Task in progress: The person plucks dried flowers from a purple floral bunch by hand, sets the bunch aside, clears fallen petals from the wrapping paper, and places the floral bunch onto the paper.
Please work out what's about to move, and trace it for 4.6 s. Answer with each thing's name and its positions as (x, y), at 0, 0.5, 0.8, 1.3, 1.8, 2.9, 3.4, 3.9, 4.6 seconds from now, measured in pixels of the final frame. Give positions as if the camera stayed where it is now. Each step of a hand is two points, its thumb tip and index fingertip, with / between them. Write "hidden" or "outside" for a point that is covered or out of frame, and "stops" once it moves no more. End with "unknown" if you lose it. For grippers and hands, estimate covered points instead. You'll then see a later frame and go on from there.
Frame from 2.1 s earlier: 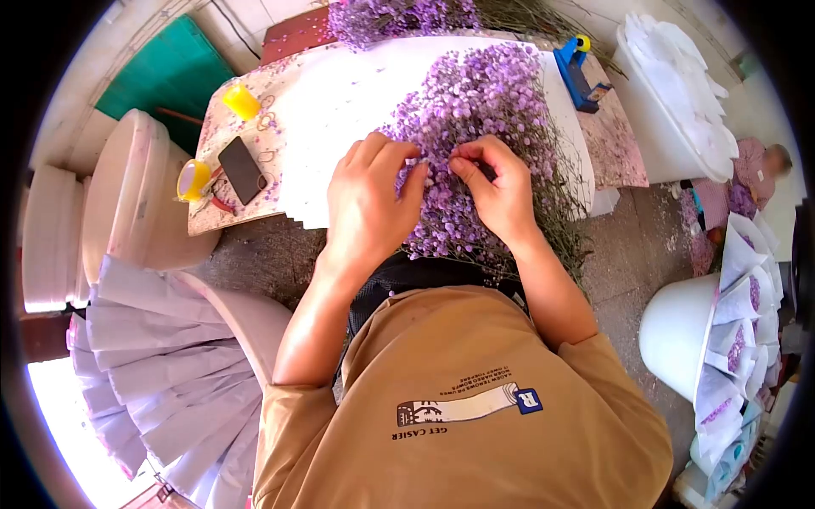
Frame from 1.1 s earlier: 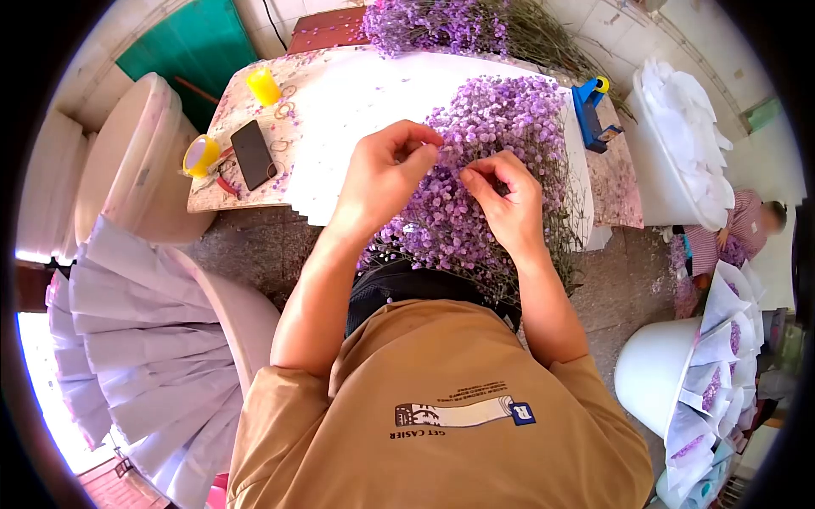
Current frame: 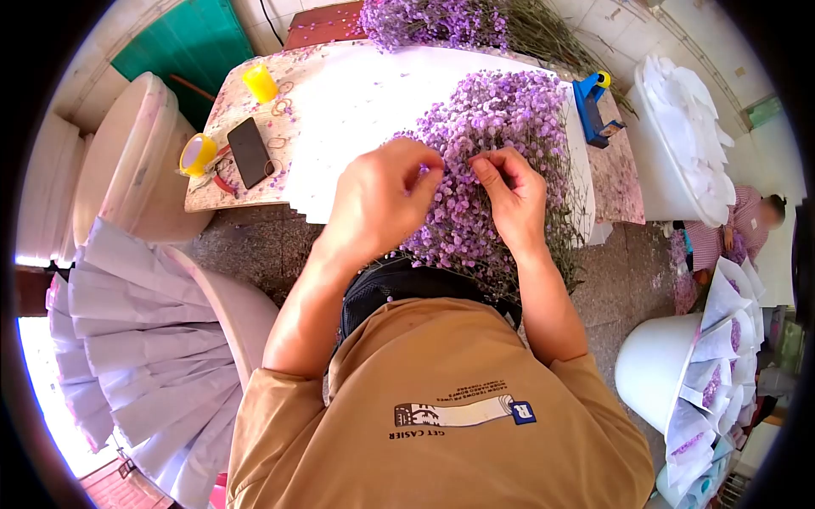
left hand: (434, 172)/(434, 166) (427, 174)/(426, 171) (455, 193)/(455, 187) (318, 215)/(328, 224) (389, 224)/(383, 213) (419, 163)/(414, 153) (382, 119)/(387, 121) (435, 120)/(434, 118) (465, 136)/(464, 125)
right hand: (477, 163)/(478, 164) (480, 162)/(482, 163) (481, 163)/(481, 164) (471, 200)/(482, 186) (428, 227)/(429, 220) (424, 236)/(427, 232) (452, 205)/(472, 151) (462, 206)/(484, 147) (474, 195)/(504, 138)

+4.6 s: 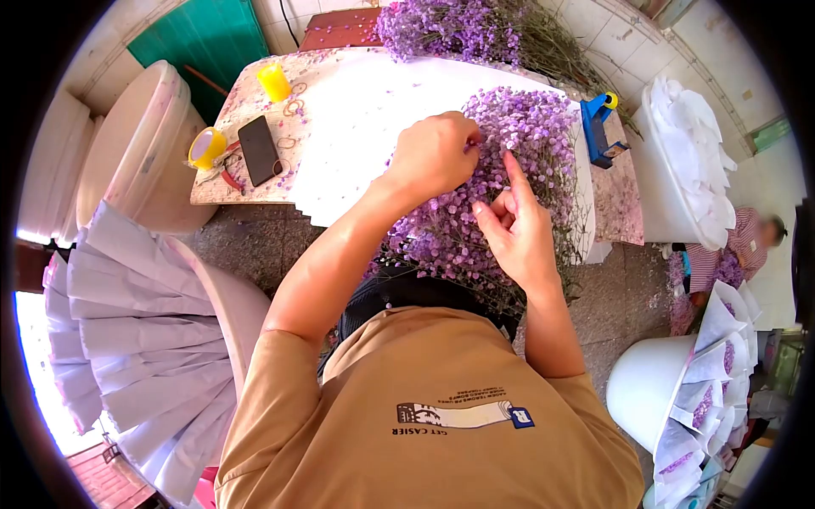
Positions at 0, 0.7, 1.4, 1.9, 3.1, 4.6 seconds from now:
purple baby's breath bunch: (490, 185) (490, 185) (490, 185) (490, 185) (490, 185) (478, 197)
left hand: (473, 150)/(473, 139) (482, 144)/(477, 136) (481, 141)/(486, 129) (441, 102)/(451, 114) (474, 145)/(471, 138) (424, 266)/(410, 230)
right hand: (478, 208)/(511, 155) (482, 211)/(512, 157) (477, 215)/(508, 159) (479, 215)/(512, 157) (489, 210)/(521, 156) (524, 146)/(517, 141)

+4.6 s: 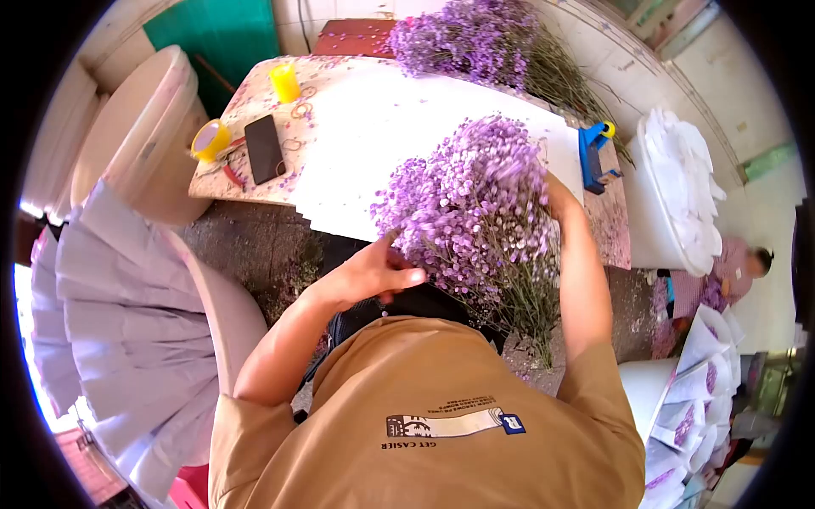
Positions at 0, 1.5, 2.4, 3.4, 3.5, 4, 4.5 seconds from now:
purple baby's breath bunch: (478, 214) (538, 278) stops
left hand: (425, 276)/(410, 241) (499, 309)/(502, 301) (495, 299)/(502, 295) (493, 330)/(493, 329) (495, 328)/(497, 322) (500, 339)/(507, 327) (502, 332)/(507, 325)
right hand: (524, 168)/(517, 164) (573, 313)/(595, 280) stops

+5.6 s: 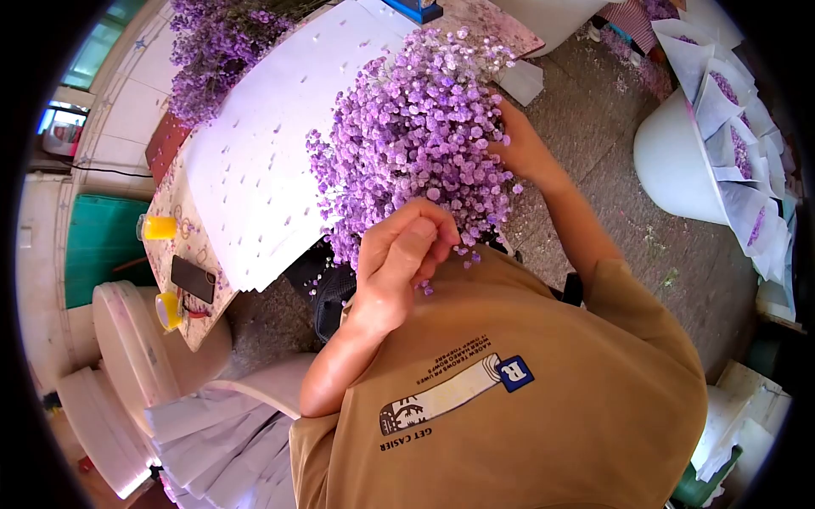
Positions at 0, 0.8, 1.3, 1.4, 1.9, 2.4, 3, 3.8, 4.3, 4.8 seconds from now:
purple baby's breath bunch: (414, 146) (413, 142) (413, 144) (410, 143) (416, 151) (396, 154) (400, 184) (404, 181) stops
left hand: (435, 218)/(453, 239) (455, 241)/(456, 238) (424, 207)/(423, 190) (419, 200)/(414, 183) (371, 198)/(387, 196) (447, 170)/(446, 168) (343, 77)/(359, 80) (337, 82)/(346, 92) (347, 81)/(347, 82) (364, 105)/(363, 95)
right hand: (470, 146)/(473, 88) (466, 145)/(471, 87) (466, 150)/(472, 91) (464, 150)/(472, 91) (463, 160)/(472, 94) (462, 173)/(461, 101) (456, 181)/(442, 114) (462, 182)/(443, 111) stops

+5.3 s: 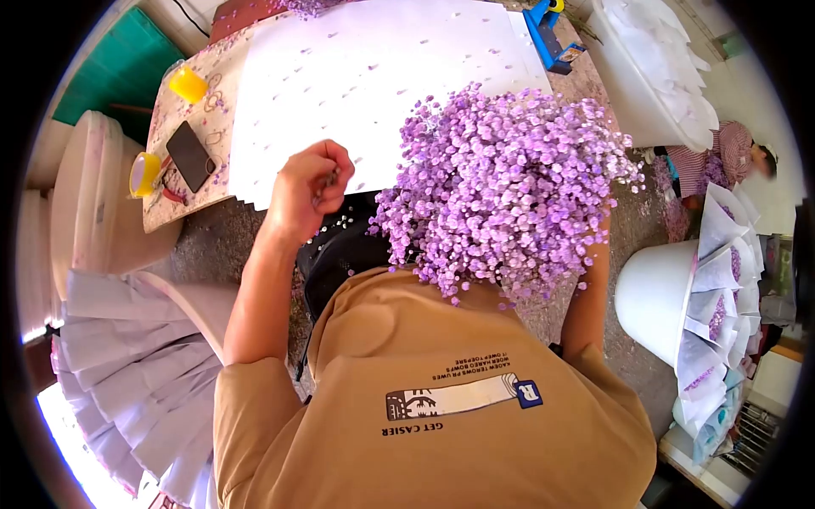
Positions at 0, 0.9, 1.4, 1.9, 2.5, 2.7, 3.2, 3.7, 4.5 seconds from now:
purple baby's breath bunch: (509, 191) (504, 201) (481, 191) (480, 169) (543, 142) (589, 152) (635, 168) (688, 156) outside
white wrapping paper sheet: (379, 92) (379, 92) (379, 92) (379, 92) (375, 89) (396, 80) (404, 78) (388, 61) (383, 93)
left hand: (345, 163)/(352, 163) (373, 225)/(379, 212) (431, 214)/(449, 189) (448, 175)/(480, 172) (306, 183)/(311, 148) (299, 176)/(303, 158) (309, 169)/(300, 159) (412, 48)/(418, 49) (430, 177)/(427, 174)
right hand: (558, 214)/(594, 173) (582, 260)/(601, 192) (513, 263)/(514, 200) (511, 263)/(494, 208) (599, 147)/(611, 125) (641, 170)/(657, 152) (679, 200)/(701, 189) (740, 208)/(759, 193) unknown

